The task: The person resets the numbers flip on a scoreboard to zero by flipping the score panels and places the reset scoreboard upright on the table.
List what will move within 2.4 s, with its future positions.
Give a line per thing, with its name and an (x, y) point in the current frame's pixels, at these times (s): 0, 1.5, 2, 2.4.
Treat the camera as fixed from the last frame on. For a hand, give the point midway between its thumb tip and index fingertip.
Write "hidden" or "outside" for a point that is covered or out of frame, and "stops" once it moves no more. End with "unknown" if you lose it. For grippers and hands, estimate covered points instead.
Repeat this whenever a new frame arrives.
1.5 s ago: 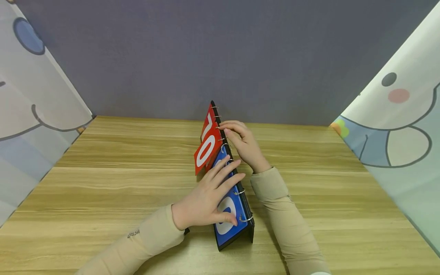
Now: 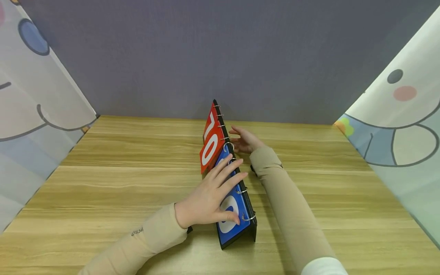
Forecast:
red 7/6 score card: hidden (233, 124) (235, 123) (239, 112)
right hand: (230, 128) (244, 124) (246, 120) (256, 106)

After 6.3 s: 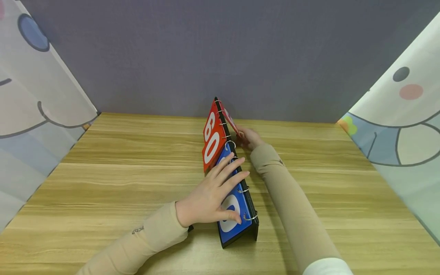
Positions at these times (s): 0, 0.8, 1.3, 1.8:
red 6/5 score card: (230, 121) (236, 118) (240, 111) (241, 94)
right hand: (232, 126) (244, 116) (248, 107) (251, 87)

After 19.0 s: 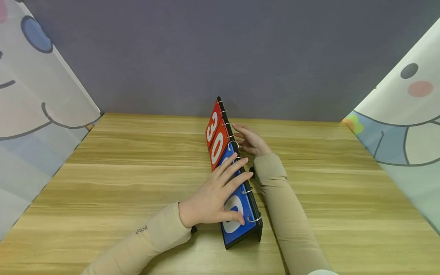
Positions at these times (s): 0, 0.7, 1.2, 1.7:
right hand: (233, 124) (254, 118) stops

